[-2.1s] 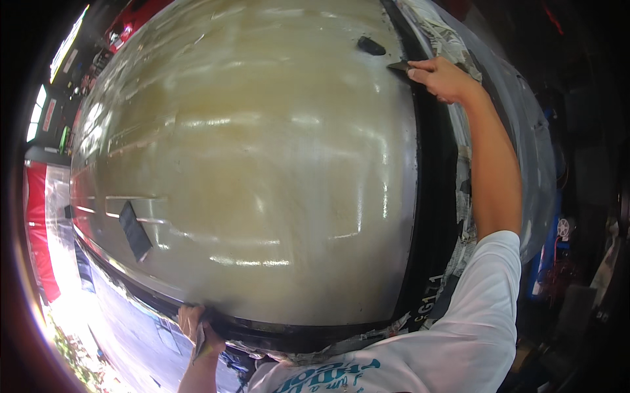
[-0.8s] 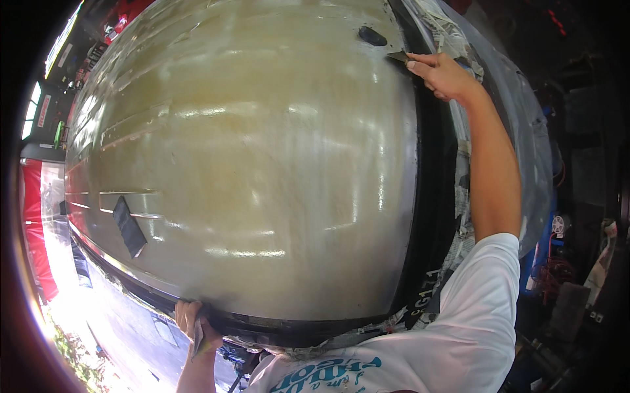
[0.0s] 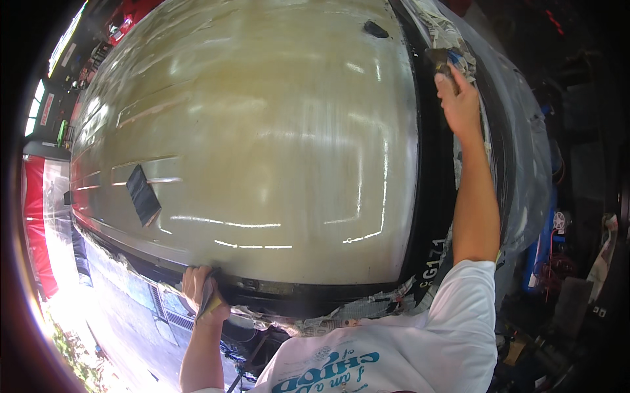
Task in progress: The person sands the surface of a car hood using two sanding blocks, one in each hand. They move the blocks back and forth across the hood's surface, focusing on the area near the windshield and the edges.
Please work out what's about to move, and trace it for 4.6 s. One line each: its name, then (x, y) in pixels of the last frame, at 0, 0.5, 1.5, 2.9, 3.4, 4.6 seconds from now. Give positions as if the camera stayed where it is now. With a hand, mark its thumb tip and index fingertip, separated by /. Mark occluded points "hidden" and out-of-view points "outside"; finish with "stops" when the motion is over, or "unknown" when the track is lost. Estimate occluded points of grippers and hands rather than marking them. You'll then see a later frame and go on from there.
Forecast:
metal scraper with wooden handle: (444, 71) (445, 167) hidden (407, 202) (410, 200) (410, 194)
folded black and yellow sandpaper: (210, 298) (213, 271) (211, 235) (202, 257) (202, 256) (198, 262)
left hand: (215, 278)/(211, 269) (214, 267)/(212, 257) (215, 244)/(208, 229) (209, 254)/(207, 246) stops
right hand: (434, 77)/(442, 64) (432, 179)/(443, 161) outside/(381, 391) (406, 215)/(416, 197) (412, 216)/(418, 198) (415, 206)/(421, 190)

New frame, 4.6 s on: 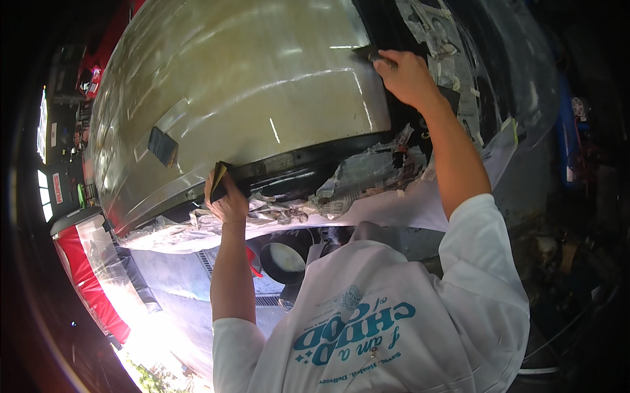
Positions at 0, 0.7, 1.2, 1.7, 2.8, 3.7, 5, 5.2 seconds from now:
folded black and yellow sandpaper: (218, 181) (219, 184) (219, 183) (219, 185) (215, 194) (217, 195) (224, 191) (223, 191)
right hand: (379, 61)/(384, 52) (379, 61)/(384, 53) (377, 54)/(383, 48) (375, 50)/(382, 43) (373, 62)/(377, 46) (371, 56)/(373, 42) (367, 51)/(375, 39) (368, 51)/(375, 38)

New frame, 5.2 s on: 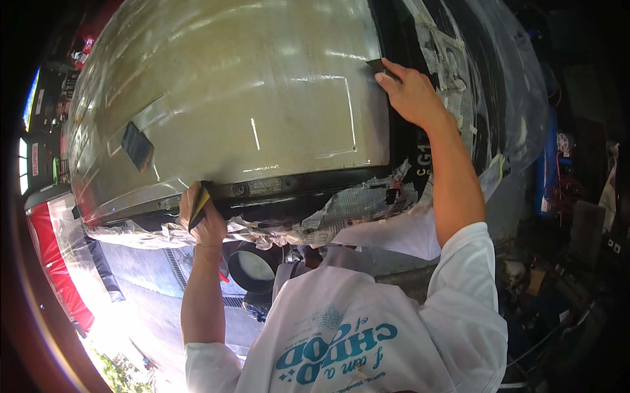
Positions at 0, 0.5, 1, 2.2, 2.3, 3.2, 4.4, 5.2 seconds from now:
metal scraper with wooden handle: (382, 69) (380, 68) (384, 79) (411, 83) (412, 97) (402, 87) stops
right hand: (378, 73)/(386, 59) (377, 72)/(387, 60) (380, 84)/(387, 70) (411, 74)/(405, 72) (407, 73)/(403, 76) (383, 59)/(387, 69) (383, 56)/(386, 67) (382, 52)/(388, 62)

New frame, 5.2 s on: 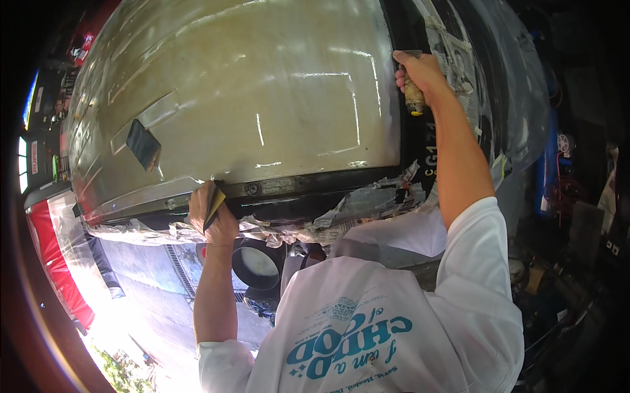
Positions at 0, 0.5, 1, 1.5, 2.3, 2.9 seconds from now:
metal scraper with wooden handle: (411, 84) (411, 81) (411, 77) (412, 84) (409, 70) (415, 67)
right hand: (393, 53)/(397, 63) (392, 50)/(396, 61) (393, 50)/(400, 61) (393, 53)/(399, 65) (390, 41)/(392, 50) (394, 39)/(398, 48)

